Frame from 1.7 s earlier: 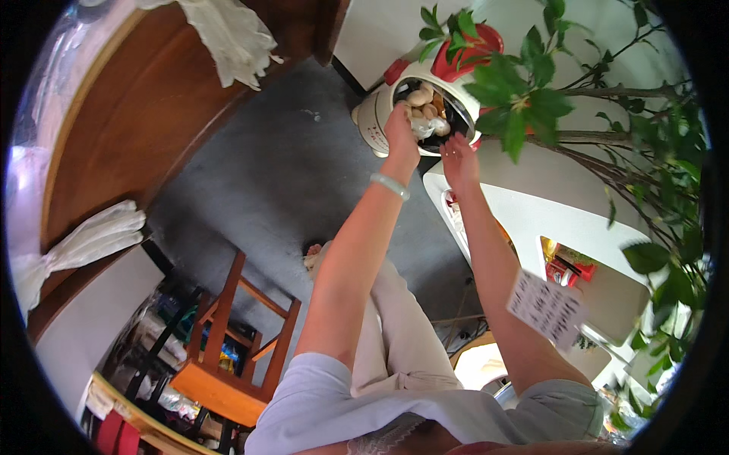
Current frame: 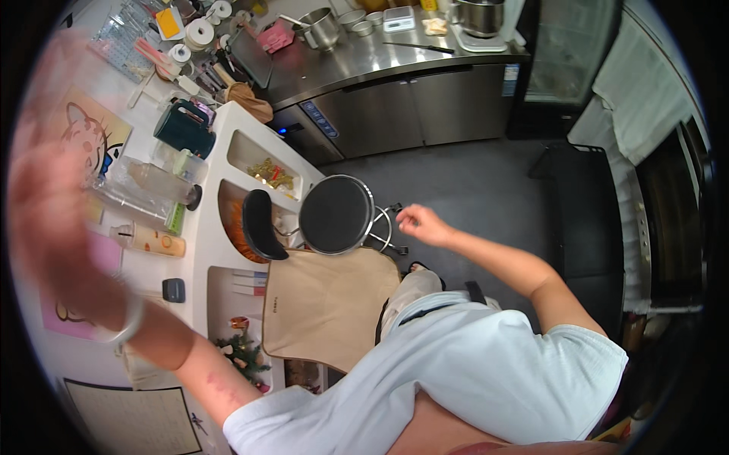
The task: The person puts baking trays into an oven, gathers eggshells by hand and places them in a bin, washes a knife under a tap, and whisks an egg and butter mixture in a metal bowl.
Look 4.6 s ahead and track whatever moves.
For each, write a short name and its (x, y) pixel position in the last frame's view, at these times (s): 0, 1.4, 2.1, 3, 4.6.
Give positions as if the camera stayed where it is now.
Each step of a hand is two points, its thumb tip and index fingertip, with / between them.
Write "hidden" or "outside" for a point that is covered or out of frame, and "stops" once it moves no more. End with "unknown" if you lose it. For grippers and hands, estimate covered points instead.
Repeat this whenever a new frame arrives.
white and orange cloth: (434, 26) (417, 24) (313, 32) (272, 33) (391, 51)
long serrated knife with black handle: (419, 47) (419, 47) (419, 47) (419, 47) (397, 166)
left hand: (152, 70)/(159, 20) (295, 91)/(291, 89) (296, 88)/(295, 87) (353, 141)/(350, 142) (422, 222)/(417, 226)
right hand: (405, 226)/(403, 220) (430, 36)/(435, 28) (355, 65)/(344, 60) (298, 105)/(290, 109) (423, 126)/(418, 123)

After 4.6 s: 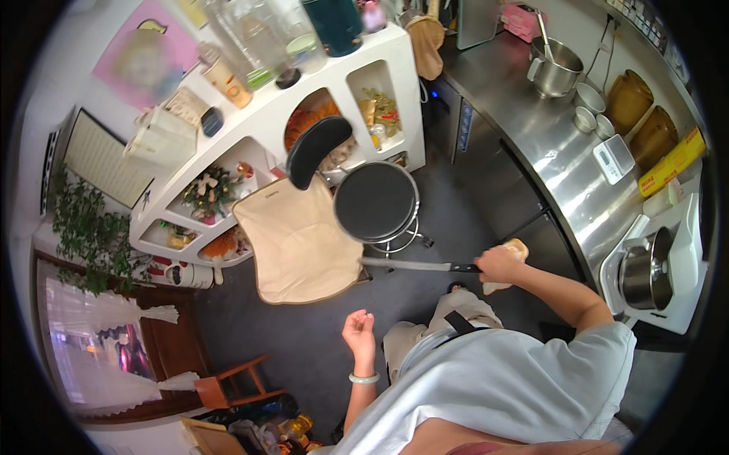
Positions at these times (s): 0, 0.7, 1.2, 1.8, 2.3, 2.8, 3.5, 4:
white and orange cloth: (505, 265) (306, 290) (235, 271) (220, 293) (192, 291) (185, 311) (167, 304) (145, 301)
long serrated knife with black handle: (427, 266) (265, 332) (216, 302) (206, 296) (201, 290) (175, 304) (147, 307) (124, 302)
wooden door with window and lace curtains: (131, 341) (131, 341) (131, 341) (131, 341) (131, 341) (131, 341) (131, 341) (106, 334)
left hand: (370, 316)/(364, 313) (236, 377)/(232, 376) (189, 354)/(188, 354) (170, 306)/(170, 305) (171, 282)/(175, 279) (147, 313)/(151, 310) (128, 332)/(132, 329) (118, 308)/(121, 305)
right hand: (484, 276)/(488, 268) (303, 310)/(302, 300) (236, 284)/(236, 276) (217, 294)/(221, 286) (197, 295)/(201, 288) (185, 308)/(187, 302) (166, 307)/(166, 301) (143, 304)/(145, 300)

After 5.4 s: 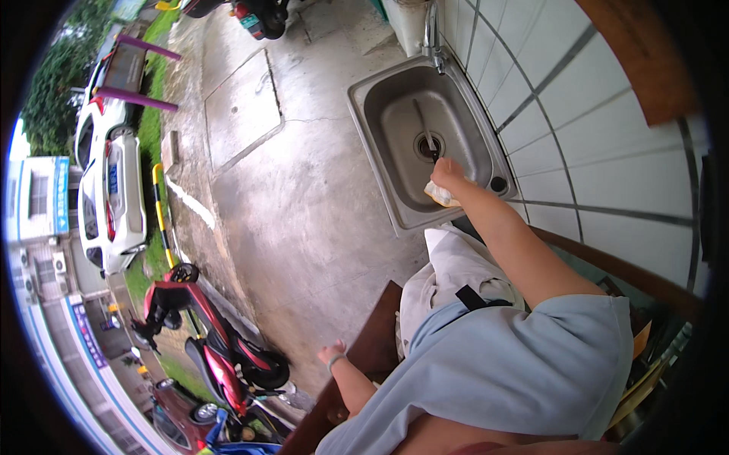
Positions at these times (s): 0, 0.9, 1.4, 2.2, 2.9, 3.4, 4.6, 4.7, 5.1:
white and orange cloth: (442, 193) (424, 100) (440, 145) (419, 111) (438, 133) (430, 159) (417, 150) (420, 146) (435, 125)
long serrated knife with black handle: (427, 134) (414, 130) (414, 130) (414, 130) (416, 133) (414, 121) (402, 107) (401, 115) (401, 129)
left hand: (318, 349)/(323, 346) (306, 178)/(304, 172) (414, 85)/(433, 80) (413, 110)/(427, 110) (428, 179)/(420, 172) (424, 166)/(423, 168) (409, 173)/(403, 163) (408, 180)/(401, 170) (403, 201)/(396, 191)
right hand: (434, 176)/(437, 174) (421, 79)/(435, 68) (439, 111)/(434, 112) (421, 94)/(416, 96) (429, 109)/(430, 116) (419, 150)/(416, 149) (412, 152)/(408, 147) (416, 146)/(411, 142) (426, 113)/(427, 113)

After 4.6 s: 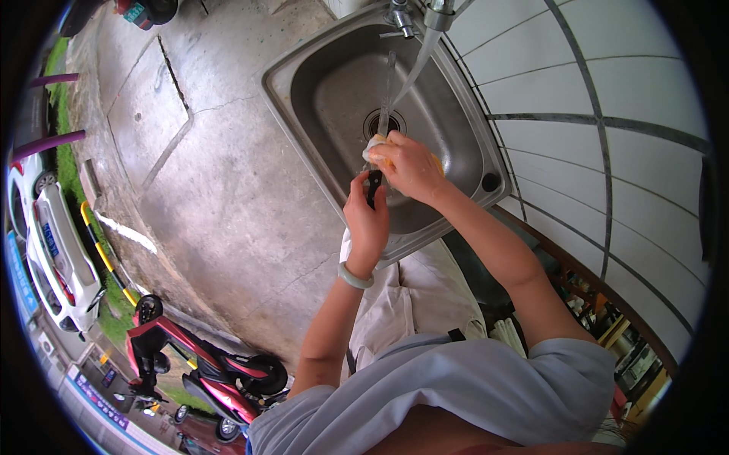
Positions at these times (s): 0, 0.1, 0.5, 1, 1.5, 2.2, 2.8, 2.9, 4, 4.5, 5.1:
white and orange cloth: (387, 155) (389, 146) (401, 106) (409, 111) (397, 130) (394, 104) (398, 91) (398, 96) (403, 98) (384, 123) (349, 124)
long serrated knife with black handle: (383, 125) (381, 137) (383, 162) (367, 142) (376, 138) (358, 124) stops
left hand: (381, 189)/(369, 175) (380, 198)/(368, 185) (378, 227)/(366, 214) (372, 202)/(359, 189) (387, 162)/(389, 161) (361, 115)/(389, 119) (379, 76)/(400, 70) (379, 79)/(400, 75) (378, 91)/(383, 74) (374, 97)/(395, 90) (329, 95)/(336, 100)
right hand: (381, 158)/(374, 152) (383, 146)/(375, 140) (388, 91)/(388, 89) (417, 73)/(395, 83) (374, 95)/(373, 99) (399, 78)/(393, 73) (377, 107)/(382, 96) (384, 73)/(389, 85) (415, 107)/(407, 83) (373, 139)/(379, 126) (387, 65)/(375, 83)

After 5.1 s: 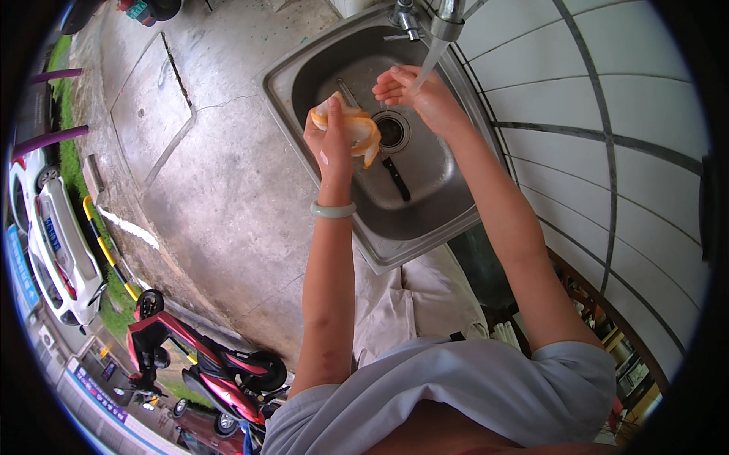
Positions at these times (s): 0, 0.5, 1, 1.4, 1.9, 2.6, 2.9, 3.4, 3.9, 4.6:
white and orange cloth: (351, 130) (402, 110) (401, 116) (373, 137) (409, 170) (387, 166) (394, 181) (318, 300) (387, 343) (418, 365)
long serrated knife with black handle: (376, 143) (376, 143) (376, 143) (376, 143) (376, 143) (376, 143) (376, 143) (381, 133) (410, 141) (500, 293)
wooden door with window and lace curtains: hidden hidden hidden hidden hidden hidden (390, 410) (390, 410) (390, 410) (346, 423)
left hand: (331, 100)/(338, 104) (399, 109)/(394, 96) (413, 103)/(410, 100) (382, 124)/(363, 119) (415, 156)/(399, 162) (388, 145)/(387, 137) (383, 163)/(378, 157) (283, 300)/(285, 295) (353, 348)/(353, 343) (389, 376)/(376, 386)
right hand: (391, 69)/(379, 87) (388, 58)/(388, 57) (388, 35)/(391, 29) (418, 64)/(424, 55) (417, 153)/(386, 166) (375, 194)/(373, 178) (382, 205)/(378, 178) (397, 173)/(409, 163) (439, 195)/(446, 186) (525, 295)/(524, 286)

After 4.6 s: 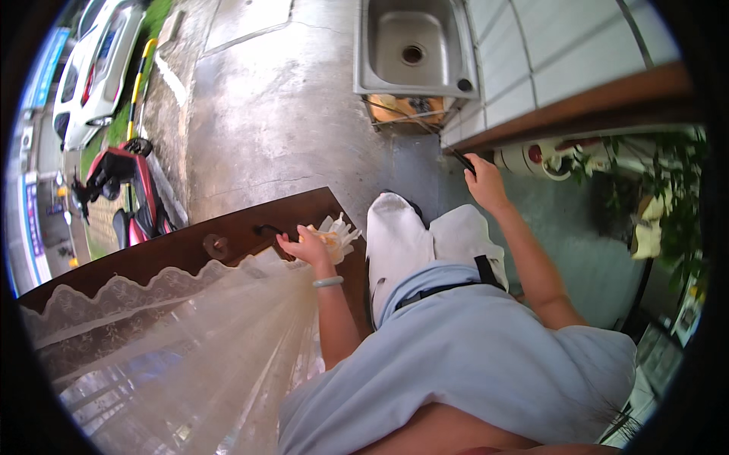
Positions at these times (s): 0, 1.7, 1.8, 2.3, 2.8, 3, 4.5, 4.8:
white and orange cloth: (330, 240) (415, 163) (440, 158) (526, 186) (620, 225) (637, 254) (664, 316) (673, 314)
long serrated knife with black handle: (444, 144) (610, 305) (616, 313) (638, 318) (656, 317) (658, 320) (626, 347) (648, 343)
wooden door with window and lace curtains: (216, 330) (295, 132) (313, 122) (441, 130) (600, 428) (600, 428) hidden hidden
left hand: (298, 225)/(278, 236) (421, 155)/(419, 151) (448, 151)/(445, 147) (526, 191)/(523, 180) (629, 224)/(628, 216) (646, 250)/(643, 246) (668, 312)/(663, 316) (677, 311)/(672, 314)
right hand: (470, 171)/(469, 158) (590, 334)/(595, 334) (596, 341)/(601, 340) (617, 346)/(621, 346) (640, 339)/(641, 340) (643, 340)/(644, 342) (622, 352)/(618, 353) (643, 347)/(640, 348)

